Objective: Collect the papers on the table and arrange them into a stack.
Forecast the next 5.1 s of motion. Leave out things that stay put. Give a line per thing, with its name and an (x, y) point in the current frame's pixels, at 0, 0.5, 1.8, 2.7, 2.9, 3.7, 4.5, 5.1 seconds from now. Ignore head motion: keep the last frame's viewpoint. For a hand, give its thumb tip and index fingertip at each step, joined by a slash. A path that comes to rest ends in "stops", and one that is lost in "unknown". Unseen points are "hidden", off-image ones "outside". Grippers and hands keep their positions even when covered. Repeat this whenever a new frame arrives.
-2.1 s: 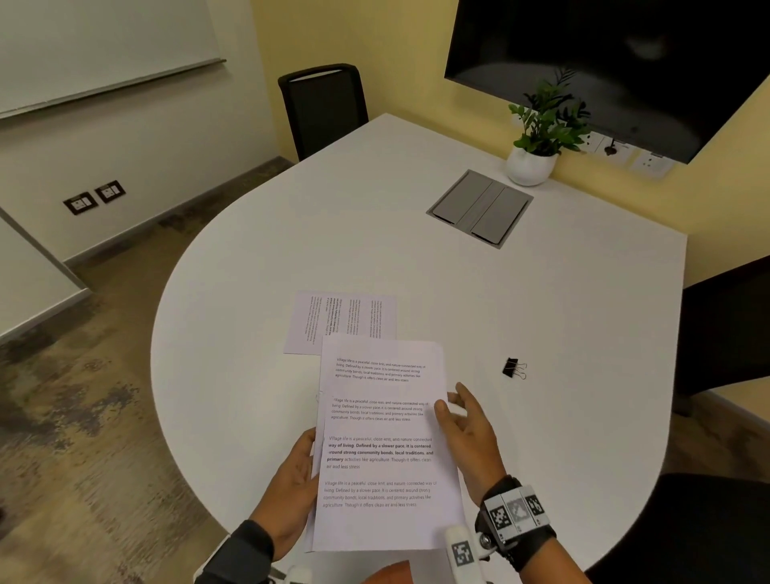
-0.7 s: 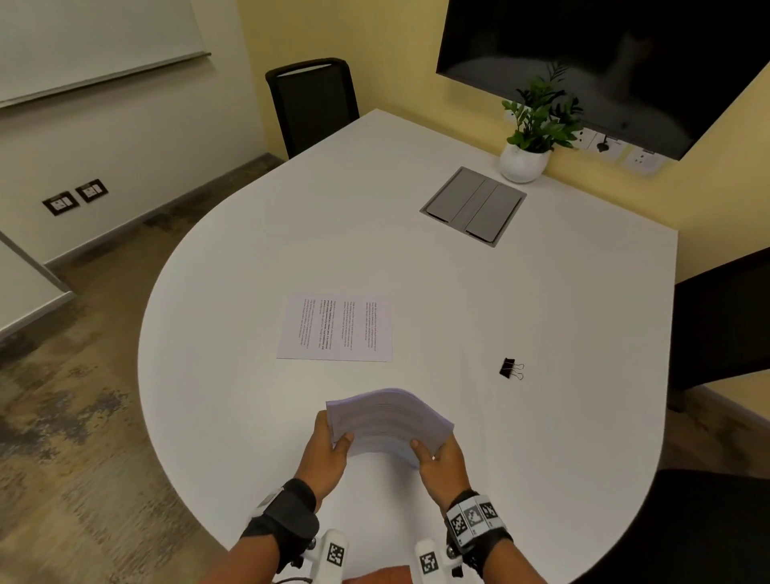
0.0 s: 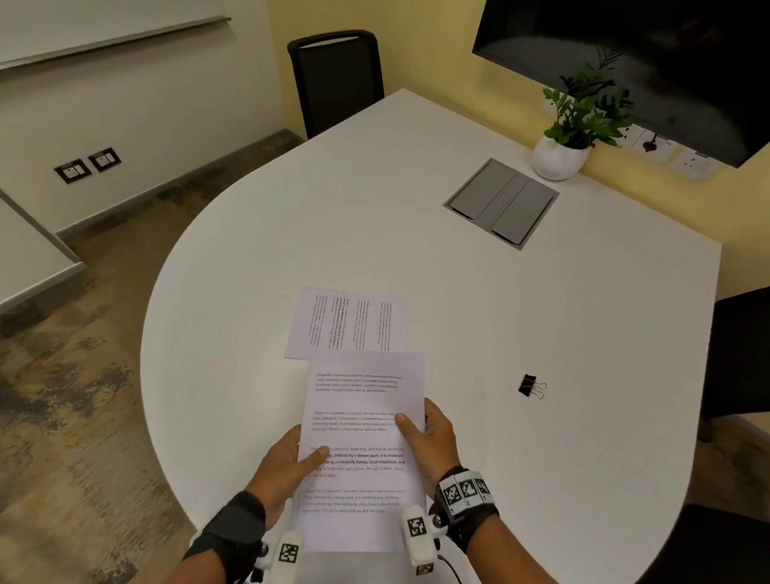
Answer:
stack of printed papers: (362, 448) (285, 421) (315, 424) (389, 481) (393, 487) (400, 459) (363, 470) (400, 447)
printed paper sheet: (348, 324) (350, 320) (473, 378) hidden hidden hidden hidden hidden
left hand: (329, 447)/(325, 426) (250, 425)/(242, 412) (281, 428)/(275, 412) (355, 488)/(349, 455) (353, 475)/(357, 458) (357, 465)/(354, 437) (316, 448)/(310, 426) (307, 439)/(305, 413)
right hand: (400, 417)/(401, 401) (372, 357)/(408, 356) (519, 348)/(516, 344) (432, 425)/(463, 399) (432, 453)/(435, 437) (430, 471)/(438, 446) (444, 478)/(445, 460) (459, 469)/(461, 450)

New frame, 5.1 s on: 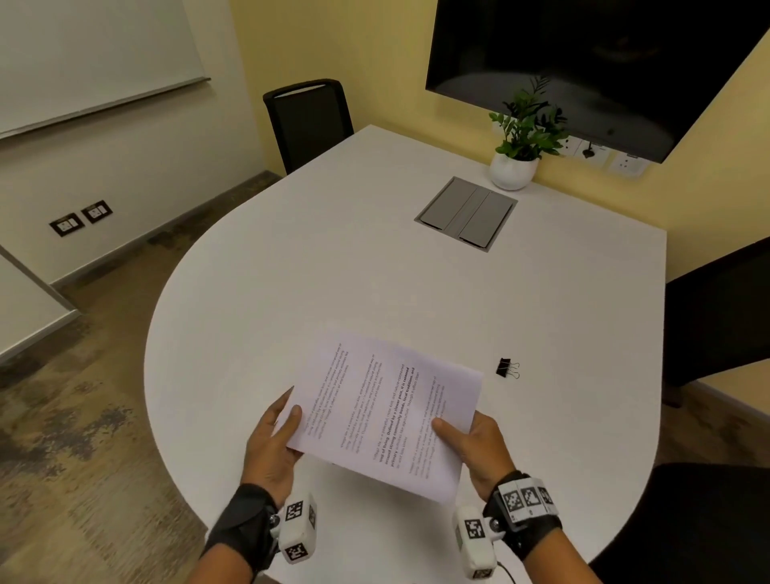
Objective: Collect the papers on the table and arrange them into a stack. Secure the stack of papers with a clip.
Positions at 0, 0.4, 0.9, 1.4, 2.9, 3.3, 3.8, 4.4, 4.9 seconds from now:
stack of printed papers: (384, 413) (388, 407) (392, 419) (394, 417) (399, 414) (403, 396) (424, 383) (434, 392) (433, 401)
black binder clip: (505, 367) (505, 367) (505, 367) (505, 367) (505, 367) (505, 367) (505, 367) (505, 360) (488, 381)
left hand: (302, 413)/(299, 394) (334, 416)/(330, 398) (340, 438)/(337, 430) (336, 436)/(336, 426) (339, 371)/(347, 364) (367, 356)/(378, 357) (394, 376)/(407, 373) (409, 373)/(422, 373) (410, 377)/(421, 382)
right hand: (436, 425)/(438, 411) (444, 418)/(443, 409) (442, 442)/(439, 431) (441, 445)/(439, 438) (413, 486)/(424, 466) (464, 468)/(461, 473) (515, 376)/(519, 381) (513, 361)/(512, 369) (510, 382)/(503, 385)

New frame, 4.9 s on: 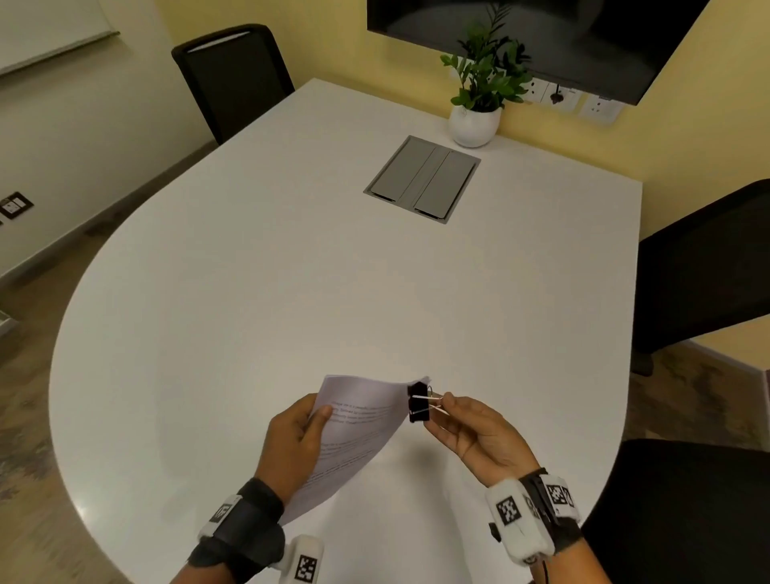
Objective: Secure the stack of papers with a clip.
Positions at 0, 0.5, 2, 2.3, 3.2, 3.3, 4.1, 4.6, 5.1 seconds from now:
stack of printed papers: (355, 434) (317, 494) (298, 505) (299, 502) (288, 490) (289, 495) (280, 479) (267, 498) (250, 500)
black binder clip: (420, 402) (357, 447) (308, 464) (307, 460) (282, 467) (283, 468) (305, 431) (288, 440) (277, 441)
left hand: (327, 406)/(340, 411) (312, 445)/(323, 456) (282, 448)/(297, 445) (284, 449)/(298, 436) (271, 447)/(279, 444) (272, 448)/(279, 443) (241, 458)/(262, 446) (227, 465)/(256, 437) (219, 459)/(241, 441)
right hand: (444, 403)/(437, 406) (377, 450)/(377, 428) (336, 458)/(337, 459) (334, 450)/(335, 451) (283, 486)/(308, 461) (287, 482)/(307, 465) (322, 446)/(321, 431) (299, 451)/(291, 440) (274, 473)/(278, 439)

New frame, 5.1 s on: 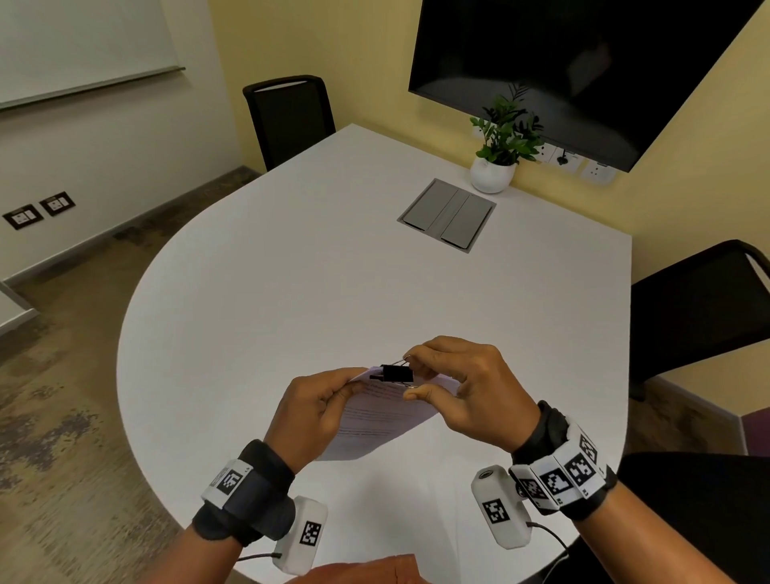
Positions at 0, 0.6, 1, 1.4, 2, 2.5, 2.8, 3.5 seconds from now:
stack of printed papers: (375, 415) (375, 417) (398, 408) (401, 404) (427, 420) (438, 408) (440, 374) (441, 339)
black binder clip: (396, 373) (372, 351) (380, 336) (363, 302) (408, 347) (426, 347) (429, 320) (433, 289)
left hand: (353, 382)/(380, 364) (344, 376)/(355, 365) (352, 362)/(362, 350) (354, 335)/(356, 322) (388, 448)/(382, 430) (388, 442)/(385, 424) (394, 410)/(390, 395) (394, 374)/(391, 360)
right hand: (409, 385)/(410, 364) (447, 389)/(506, 309) (438, 431)/(450, 392) (438, 451)/(437, 429) (454, 452)/(452, 441) (460, 436)/(460, 432) (470, 422)/(471, 415) (460, 407)/(464, 399)

